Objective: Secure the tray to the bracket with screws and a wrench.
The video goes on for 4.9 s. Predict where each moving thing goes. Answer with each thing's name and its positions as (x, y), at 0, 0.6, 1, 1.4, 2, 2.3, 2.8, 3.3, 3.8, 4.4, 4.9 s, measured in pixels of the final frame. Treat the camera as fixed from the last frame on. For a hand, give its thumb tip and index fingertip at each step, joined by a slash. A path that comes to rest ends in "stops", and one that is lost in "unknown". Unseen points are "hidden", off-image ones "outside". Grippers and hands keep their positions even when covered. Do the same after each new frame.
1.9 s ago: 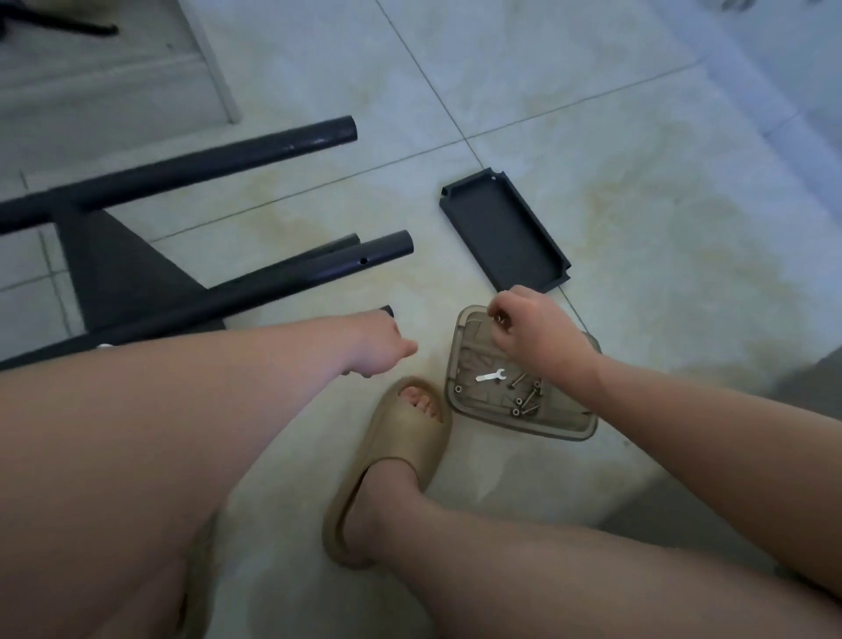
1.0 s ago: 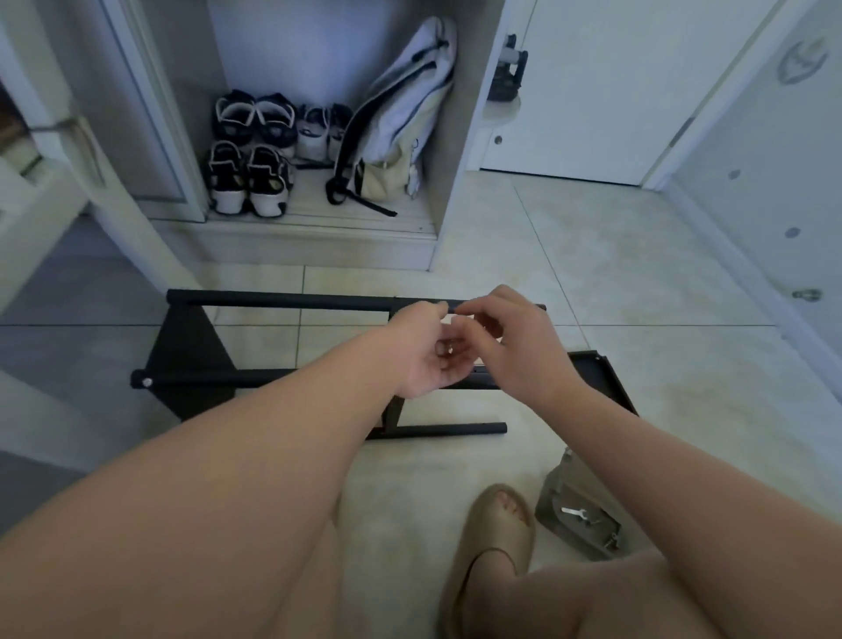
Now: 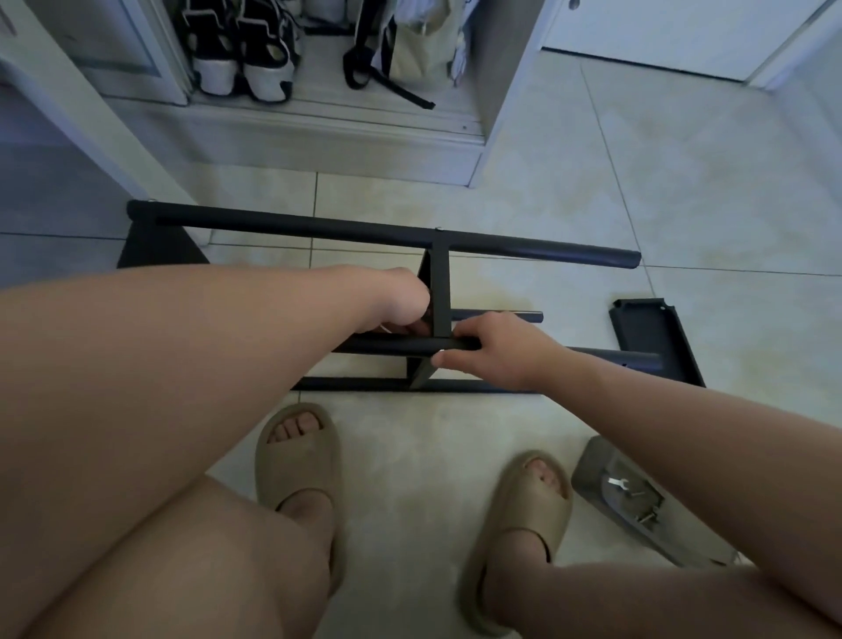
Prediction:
black metal rack frame with trays: (401, 292) (414, 320) (411, 319) (400, 323) (401, 342) stops
left hand: (415, 317)/(435, 329) (427, 364)/(453, 373) (424, 355)/(452, 370) (422, 356)/(448, 363) (440, 350)/(445, 354) (437, 349)/(444, 352) (443, 372)/(446, 367) (445, 376)/(454, 374) stops
right hand: (432, 356)/(472, 364) (445, 409)/(475, 330) (441, 403)/(447, 297) (443, 396)/(447, 291) (443, 400)/(450, 298) stops

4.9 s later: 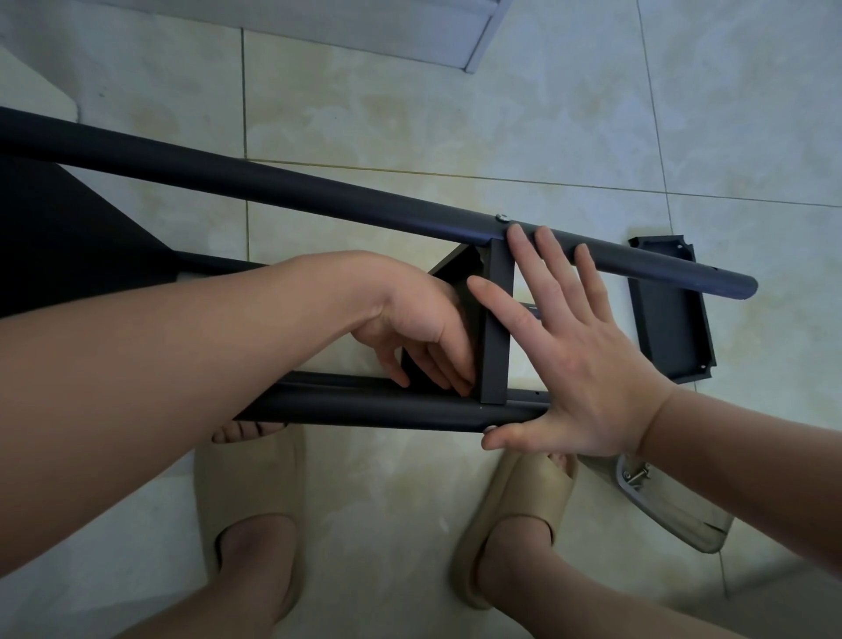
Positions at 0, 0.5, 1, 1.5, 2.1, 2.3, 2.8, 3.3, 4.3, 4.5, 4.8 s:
black metal rack frame with trays: (379, 290) (378, 289) (378, 288) (377, 288) (376, 288) (377, 289) (380, 287) (375, 289) (352, 294) (349, 292) (349, 286)
right hand: (469, 430)/(475, 274) (469, 430)/(480, 267) (470, 430)/(500, 258) (471, 429)/(498, 259) (470, 429)/(496, 260) (471, 429)/(494, 259) (470, 428)/(495, 258) (470, 428)/(495, 257) (470, 434)/(498, 265) (469, 431)/(495, 262) (469, 426)/(494, 257)

